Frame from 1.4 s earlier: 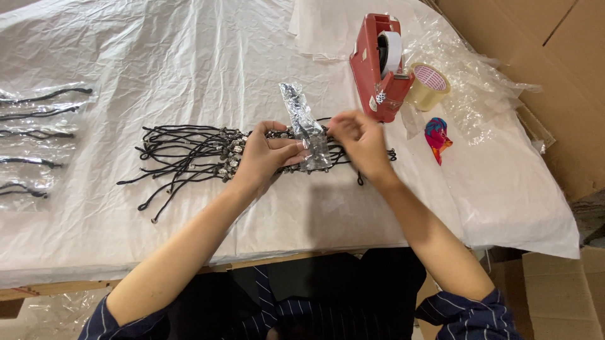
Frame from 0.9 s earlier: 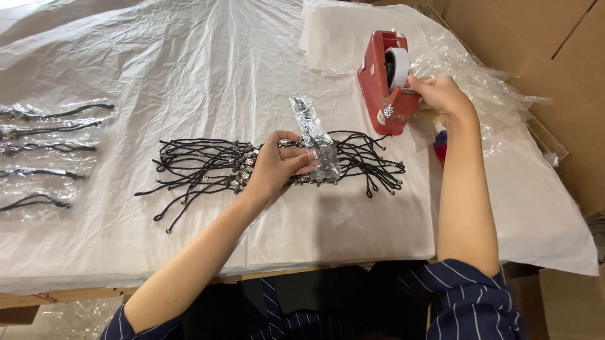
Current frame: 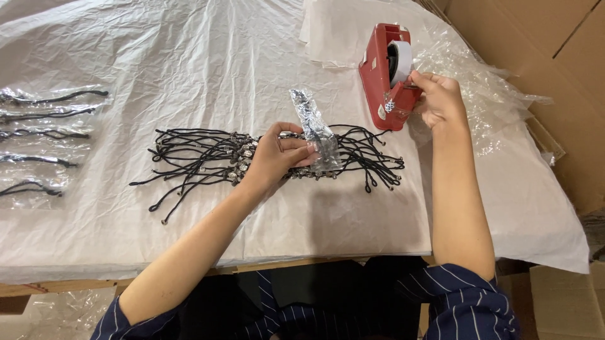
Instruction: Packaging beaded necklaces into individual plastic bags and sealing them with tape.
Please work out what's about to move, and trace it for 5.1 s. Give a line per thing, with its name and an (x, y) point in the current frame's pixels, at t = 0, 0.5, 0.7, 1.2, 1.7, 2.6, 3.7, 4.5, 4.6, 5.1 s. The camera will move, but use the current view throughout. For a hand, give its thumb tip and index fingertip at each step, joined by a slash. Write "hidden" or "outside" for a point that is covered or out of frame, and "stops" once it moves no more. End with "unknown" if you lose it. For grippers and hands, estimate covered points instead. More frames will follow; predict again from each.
right hand: (414, 70)/(414, 77) (416, 76)/(412, 86) (415, 81)/(413, 90) (415, 83)/(410, 93) (425, 86)/(412, 105) (419, 73)/(409, 79) (418, 85)/(408, 92) (415, 82)/(403, 97) (407, 84)/(399, 97) (407, 89)/(407, 89)

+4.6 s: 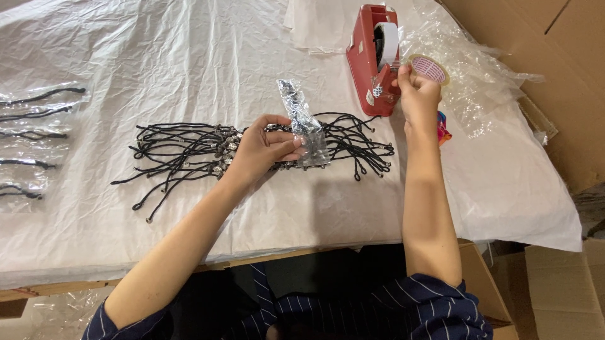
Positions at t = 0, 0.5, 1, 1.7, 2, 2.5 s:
strip of clear tape: (398, 66) (396, 70) (396, 68) (394, 70) (387, 85) (380, 75)
left hand: (300, 143)/(290, 123) (298, 143)/(290, 127) (299, 144)/(291, 129) (300, 143)/(292, 128) (300, 145)/(289, 124) (302, 143)/(305, 135)
right hand: (395, 68)/(388, 82) (395, 73)/(396, 73) (395, 72)/(392, 80) (396, 71)/(386, 81) (387, 81)/(378, 89) (370, 74)/(336, 88)

